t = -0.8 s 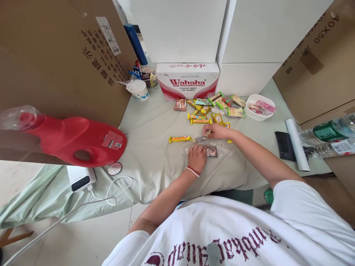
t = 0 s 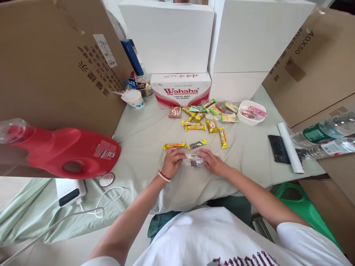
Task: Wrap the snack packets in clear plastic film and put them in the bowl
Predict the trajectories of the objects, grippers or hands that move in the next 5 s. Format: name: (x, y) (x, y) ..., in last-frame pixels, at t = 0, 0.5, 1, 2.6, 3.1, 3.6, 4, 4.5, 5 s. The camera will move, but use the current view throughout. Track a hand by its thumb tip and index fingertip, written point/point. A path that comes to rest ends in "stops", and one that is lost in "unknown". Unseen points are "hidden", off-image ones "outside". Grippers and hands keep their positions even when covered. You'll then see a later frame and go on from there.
brown snack packet in clear film: (195, 160) (194, 161) (204, 157) (243, 107) (245, 108) stops
white paper cup: (134, 99) (134, 99) (134, 99) (134, 99) (134, 99) (140, 103) (197, 145) (195, 170) (198, 173)
crumpled wad of clear film: (130, 95) (130, 95) (130, 95) (130, 95) (130, 95) hidden hidden hidden (218, 154)
left hand: (182, 158)/(187, 161) (183, 163)/(180, 160) (201, 162)/(205, 157) (169, 187)/(175, 181) (148, 125)/(139, 119) (144, 102)/(145, 106) (193, 157)/(198, 155) (193, 186)/(182, 162) (197, 184)/(188, 164)
right hand: (204, 163)/(195, 156) (202, 166)/(196, 164) (216, 155)/(213, 150) (248, 98)/(246, 104) (242, 126)/(238, 124) unknown

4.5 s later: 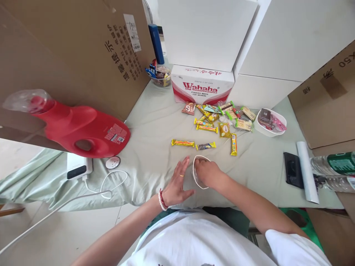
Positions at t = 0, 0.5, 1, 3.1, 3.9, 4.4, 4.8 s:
crumpled wad of clear film: hidden (227, 161) (233, 104) (239, 104) (239, 104) (239, 106) (249, 119)
clear bowl of snacks: (160, 75) (160, 75) (160, 75) (160, 76) (167, 112) stops
left hand: (195, 188)/(190, 161) (199, 185)/(195, 164) (199, 186)/(191, 165) (165, 85)/(162, 82) (188, 158)/(191, 153) (175, 182)/(182, 179) (181, 165)/(186, 168)
right hand: (201, 170)/(197, 164) (223, 159)/(225, 145) (234, 103)/(240, 107) (253, 175)/(250, 171) (264, 151)/(261, 153) (241, 104)/(242, 105) (261, 111)/(262, 112)

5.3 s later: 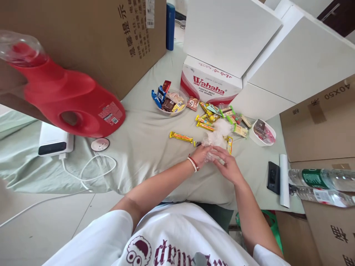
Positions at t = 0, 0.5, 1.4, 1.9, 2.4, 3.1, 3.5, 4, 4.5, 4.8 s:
crumpled wad of clear film: (217, 138) (208, 150) (200, 145) (225, 129) (246, 115) (252, 117) stops
clear plastic film sheet: hidden hidden (187, 155) (181, 158) (193, 156) (193, 162) (200, 157) (206, 169) (192, 168) (197, 173)
left hand: (216, 145)/(215, 144) (203, 161)/(207, 147) (183, 161)/(183, 158) (171, 165)/(174, 162) (179, 159)/(179, 155) (167, 148)/(168, 150) (197, 154)/(192, 157) (198, 157)/(196, 158) (174, 156)/(174, 153) (184, 166)/(190, 163)
right hand: (216, 158)/(213, 154) (214, 151)/(207, 140) (207, 143)/(202, 132) unknown

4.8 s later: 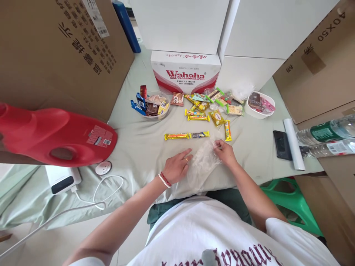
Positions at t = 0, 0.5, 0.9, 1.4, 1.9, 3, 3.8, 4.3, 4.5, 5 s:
clear plastic film sheet: (202, 164) (213, 164) (200, 154) (201, 152) (200, 155) (195, 160) (197, 165) (200, 168) stops
left hand: (187, 162)/(193, 157) (214, 161)/(206, 156) (177, 148)/(176, 149) (193, 154)/(192, 137) (184, 168)/(190, 168) (178, 166)/(184, 158) (184, 164)/(186, 151) (190, 167)/(191, 152) (188, 163)/(186, 147) unknown
right hand: (214, 147)/(214, 145) (213, 148)/(212, 145) (217, 147)/(218, 145) (214, 147)/(215, 144) (216, 145)/(218, 142) (212, 166)/(208, 158) (219, 167)/(213, 168) (210, 153)/(205, 144) (211, 156)/(206, 148) (222, 121)/(220, 114)

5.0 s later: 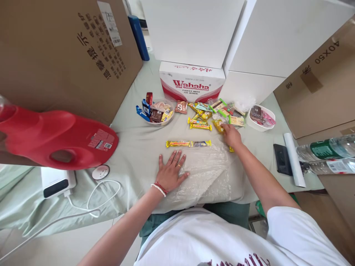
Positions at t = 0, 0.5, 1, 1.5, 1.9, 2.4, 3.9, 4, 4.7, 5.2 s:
wide yellow snack packet: (219, 126) (202, 168) (203, 164) (202, 169) (202, 169) (202, 169) hidden hidden hidden hidden
mint green snack packet: (204, 107) (204, 107) (204, 107) (204, 107) (203, 107) (211, 138) (201, 166) (201, 167) (196, 164) (200, 164)
right hand: (224, 132)/(222, 125) (215, 162)/(214, 158) (205, 172)/(199, 162) (196, 131)/(196, 123) (206, 115)/(206, 111) (213, 142)/(211, 140) (201, 174)/(200, 161) (205, 173)/(201, 160) (195, 174)/(192, 156) (208, 196)/(203, 176)

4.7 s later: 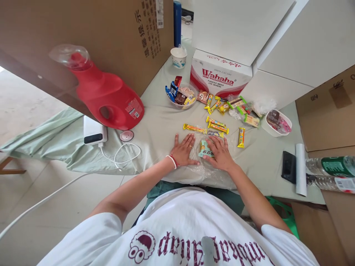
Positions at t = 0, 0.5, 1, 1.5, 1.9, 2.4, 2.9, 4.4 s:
clear plastic film sheet: (202, 161) (202, 161) (203, 159) (205, 148) (208, 150) (209, 149) (209, 150) (209, 153)
left hand: (200, 162)/(196, 138) (190, 148)/(195, 139) (187, 175)/(195, 160) (188, 140)/(185, 147) (194, 145)/(191, 144) (194, 138)/(193, 138) (196, 150)/(196, 146) (201, 149)/(205, 145)
right hand: (204, 158)/(204, 141) (212, 178)/(211, 160) (221, 163)/(216, 162) (222, 145)/(222, 150) (211, 144)/(208, 136) (213, 140)/(208, 144) (209, 149)/(207, 144) (210, 147)/(206, 148)

